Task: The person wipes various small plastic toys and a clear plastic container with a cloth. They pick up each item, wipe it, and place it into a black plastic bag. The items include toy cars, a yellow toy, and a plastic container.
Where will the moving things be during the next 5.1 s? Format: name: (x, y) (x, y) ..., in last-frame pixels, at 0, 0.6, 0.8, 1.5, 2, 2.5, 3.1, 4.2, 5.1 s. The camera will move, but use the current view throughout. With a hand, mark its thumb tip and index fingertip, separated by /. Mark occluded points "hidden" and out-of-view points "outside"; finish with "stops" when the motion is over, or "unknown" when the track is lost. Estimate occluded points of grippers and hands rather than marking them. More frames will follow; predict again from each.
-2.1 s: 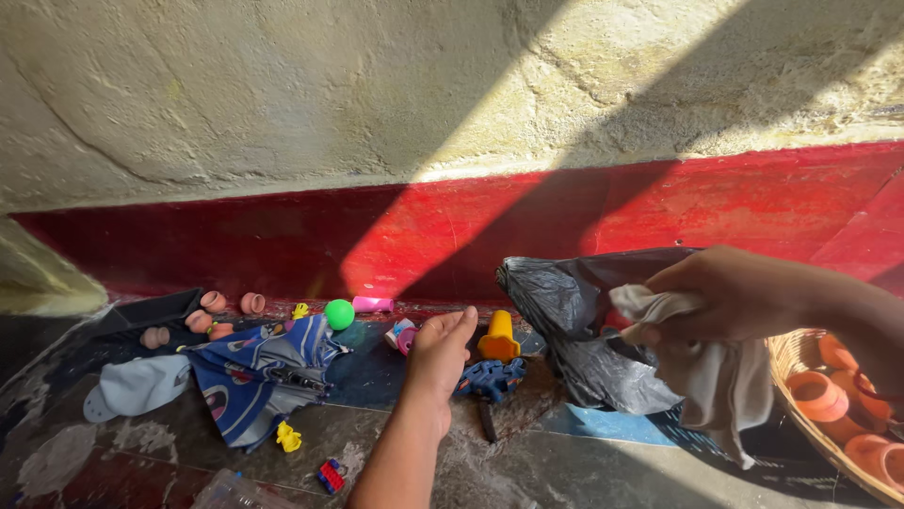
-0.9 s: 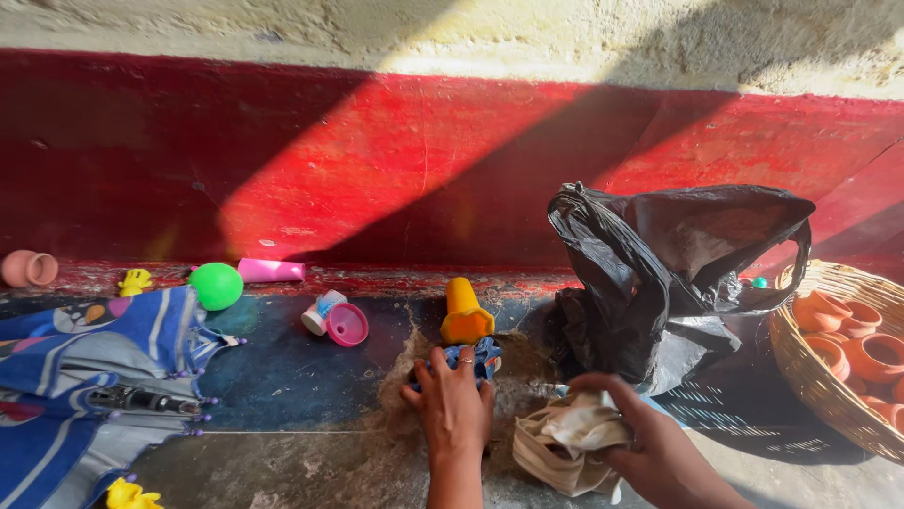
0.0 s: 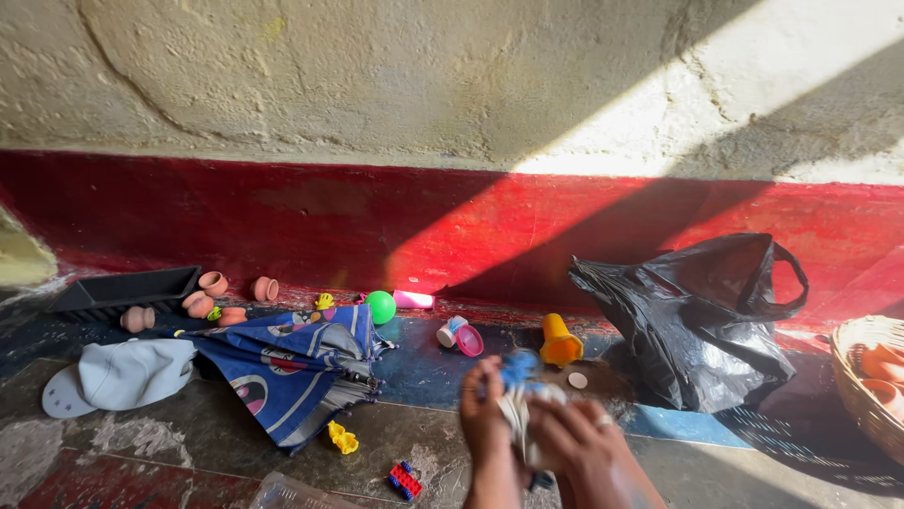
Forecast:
beige cloth: (528, 421) (546, 448) (575, 396) (610, 372) (613, 389) (604, 450) (709, 421) (777, 431) (657, 470)
black plastic bag: (692, 328) (692, 328) (692, 328) (692, 328) (692, 328) (692, 328) (692, 328) (765, 310) (688, 377)
dark blue toy vehicle: (517, 373) (526, 377) (570, 457) (567, 421) (561, 399) (504, 397) (710, 309) (708, 346) hidden
left hand: (485, 360)/(495, 358) (491, 349)/(505, 343) (530, 362)/(551, 361) (517, 364)/(558, 370) (531, 349)/(523, 364) (490, 363)/(479, 380) (654, 295)/(613, 288) (701, 316)/(740, 307) (543, 391)/(542, 391)
right hand: (557, 461)/(526, 411) (568, 490)/(543, 461) (600, 398)/(573, 359) (618, 372)/(604, 340) (619, 403)/(606, 380) (631, 447)/(611, 431) (732, 364)/(721, 377) (743, 335)/(730, 361) (644, 466)/(644, 469)

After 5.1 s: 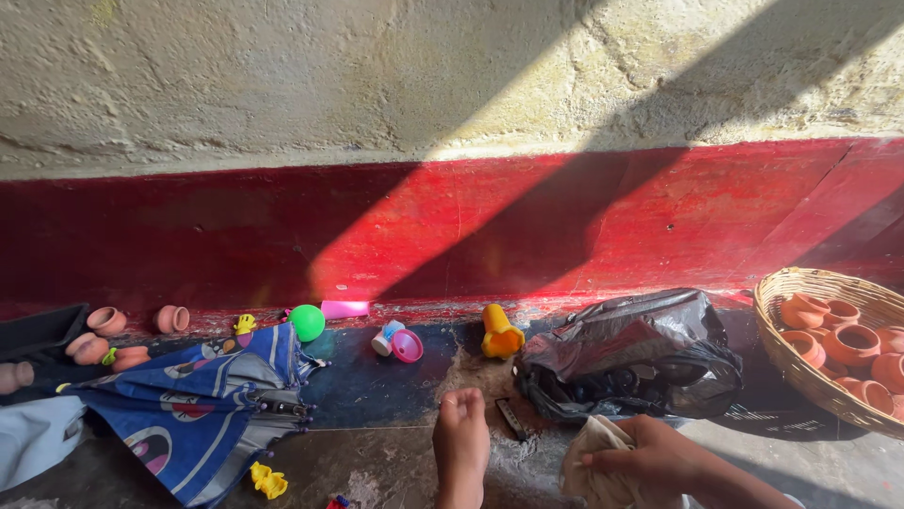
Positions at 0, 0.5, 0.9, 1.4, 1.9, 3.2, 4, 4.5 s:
beige cloth: (600, 464) (594, 452) (594, 462) (593, 423) (605, 434) (671, 475) (637, 474) outside
small dark plastic strip: (511, 418) (514, 422) (516, 425) (558, 435) (628, 451) (650, 390) hidden hidden
left hand: (479, 393)/(478, 392) (515, 424)/(503, 421) (513, 440)/(495, 427) (578, 430)/(571, 420) (582, 468)/(582, 429) (582, 378)/(574, 390) (538, 473)/(530, 475) outside
right hand: (587, 462)/(588, 463) (593, 437)/(585, 435) (600, 448)/(592, 441) (585, 408)/(572, 409) (598, 411)/(572, 427) (652, 421)/(640, 438) (636, 454)/(620, 461) (629, 485)/(617, 505)

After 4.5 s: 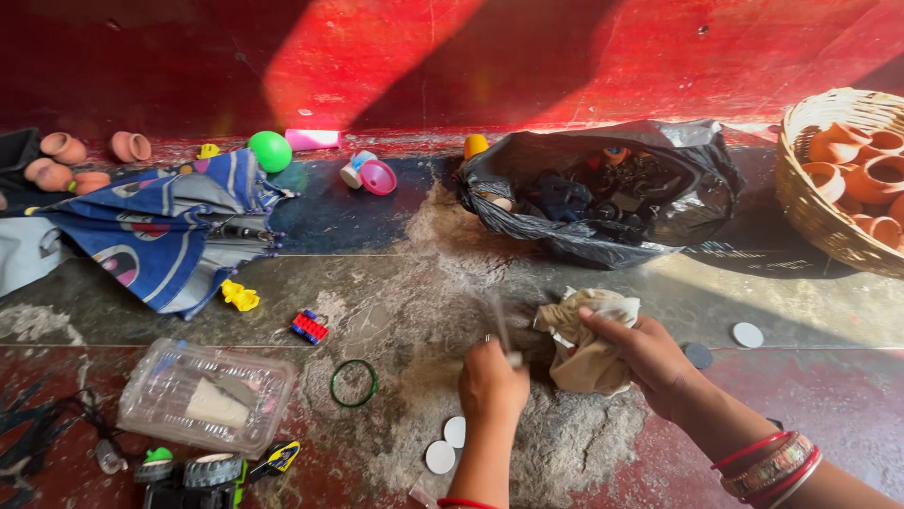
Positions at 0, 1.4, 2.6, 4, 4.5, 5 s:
beige cloth: (588, 339) (667, 276) (484, 367) (422, 315) (417, 329) (459, 316)
white and black pump with tube: (508, 351) (577, 236) (530, 199) stops
green toy tractor: (194, 481) (194, 481) (194, 481) (291, 327) (368, 312) (384, 322)
left hand: (519, 367)/(511, 357) (559, 258)/(556, 236) (354, 384)/(347, 373) (204, 356)/(196, 331) (333, 301)/(351, 316) (339, 308)/(354, 331)
right hand: (589, 311)/(576, 331) (660, 240)/(649, 261) (459, 327)/(460, 345) (430, 283)/(409, 285) (434, 403)/(404, 356) (488, 371)/(429, 334)

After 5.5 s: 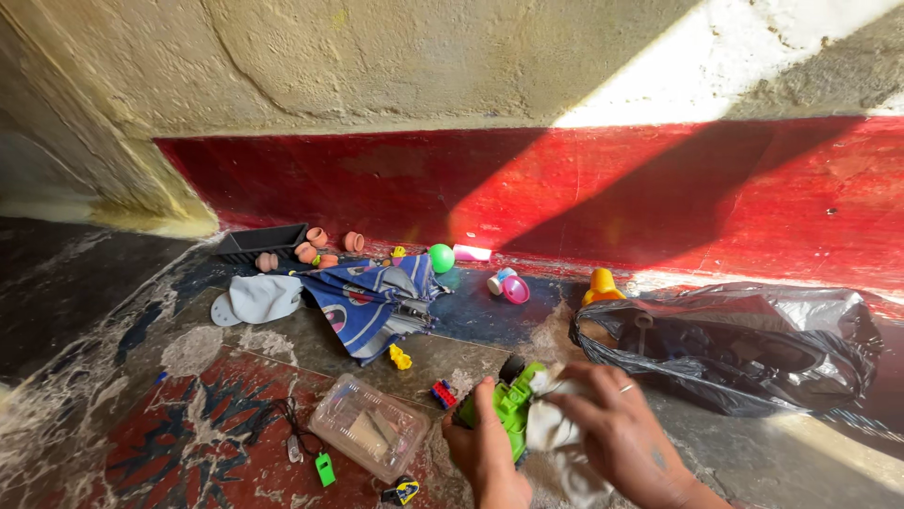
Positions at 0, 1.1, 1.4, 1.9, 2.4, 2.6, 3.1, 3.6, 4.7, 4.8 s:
beige cloth: (562, 431) (544, 386) (519, 421) (579, 393) (601, 413) (600, 397) (566, 389) (520, 409) (821, 400) (854, 419)
black plastic bag: (732, 348) (732, 348) (732, 348) (732, 348) (732, 348) (732, 348) (732, 348) (732, 348) (738, 342) (765, 351)
green toy tractor: (506, 404) (514, 431) (472, 408) (495, 411) (543, 408) (527, 398) (503, 410) (464, 384) (726, 374) (695, 346)
left hand: (486, 378)/(470, 399) (474, 374)/(484, 395) (418, 385)/(430, 396) (425, 397)/(455, 387) (562, 403)/(532, 386) (501, 384)/(527, 395) (472, 399)/(495, 388) (454, 386)/(486, 382) (718, 334)/(738, 349) (675, 312)/(696, 321)
right hand: (586, 433)/(560, 386) (545, 422)/(537, 378) (559, 449)/(528, 405) (592, 386)/(576, 356) (604, 356)/(583, 364) (616, 341)/(590, 353) (561, 392)/(545, 366) (542, 424)/(528, 395) (816, 359)/(812, 324) (836, 375)/(854, 363)

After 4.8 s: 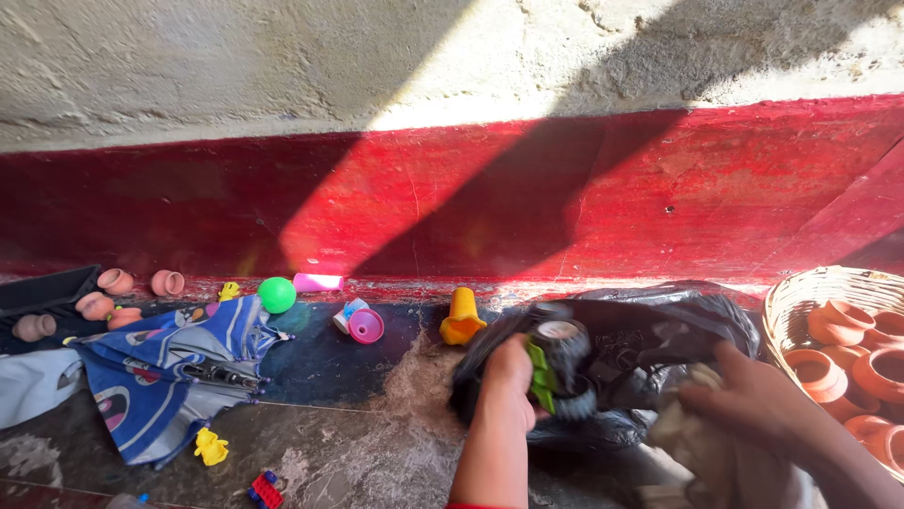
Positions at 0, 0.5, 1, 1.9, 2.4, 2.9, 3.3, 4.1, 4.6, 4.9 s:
beige cloth: (706, 441) (785, 404) (590, 482) outside outside outside outside outside outside outside
black plastic bag: (629, 353) (631, 357) (581, 339) stops
green toy tractor: (557, 368) (539, 371) stops
left hand: (529, 337)/(552, 344) (532, 379)/(478, 316) (381, 425)/(392, 413) outside outside outside (207, 497)/(250, 463) outside/(291, 464) outside/(283, 498) outside/(295, 487)
right hand: (688, 394)/(704, 372) (763, 322)/(768, 318) (534, 417)/(546, 371) outside outside outside/(320, 501) outside/(337, 508) outside outside/(316, 495) outside

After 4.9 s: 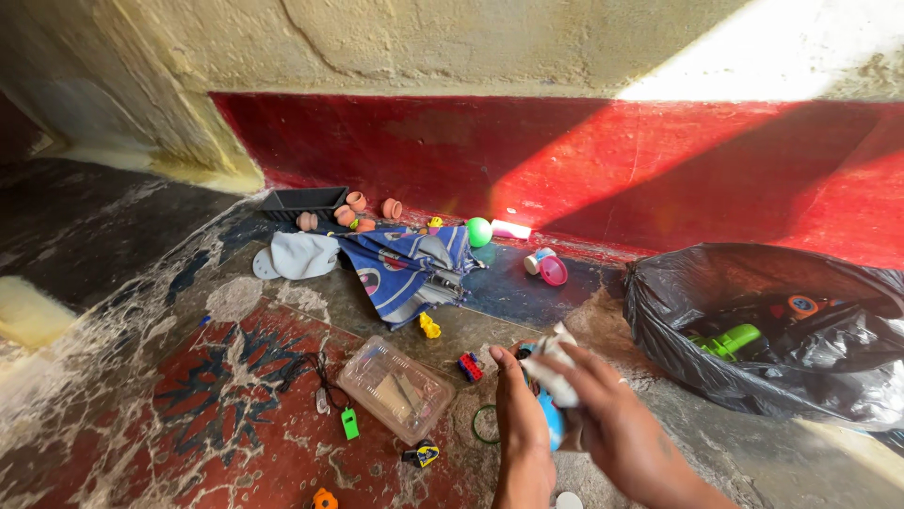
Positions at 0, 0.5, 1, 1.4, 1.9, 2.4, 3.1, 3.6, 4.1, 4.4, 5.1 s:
beige cloth: (557, 373) (551, 399) (557, 402) (576, 393) (567, 360) (568, 351) (559, 351) (564, 392) (728, 415) (762, 399) (632, 418)
light blue toy car: (544, 407) (506, 373) (505, 388) (519, 388) (522, 388) (555, 413) (545, 397) (511, 364) (694, 353) (697, 308) (697, 308)
left hand: (492, 354)/(528, 354) (476, 352)/(501, 346) (459, 362)/(501, 347) (474, 347)/(508, 337) (499, 335)/(519, 336) (527, 335)/(557, 341) (510, 332)/(511, 353) (502, 337)/(515, 352) (682, 300)/(691, 310) (702, 291)/(657, 310) (519, 398)/(520, 404)
right hand: (570, 409)/(549, 357) (571, 443)/(546, 387) (588, 452)/(553, 394) (604, 432)/(574, 370) (598, 416)/(575, 359) (614, 404)/(570, 350) (566, 393)/(553, 354) (574, 410)/(547, 389) (736, 361)/(706, 369) (789, 356)/(761, 356) (627, 383)/(610, 374)

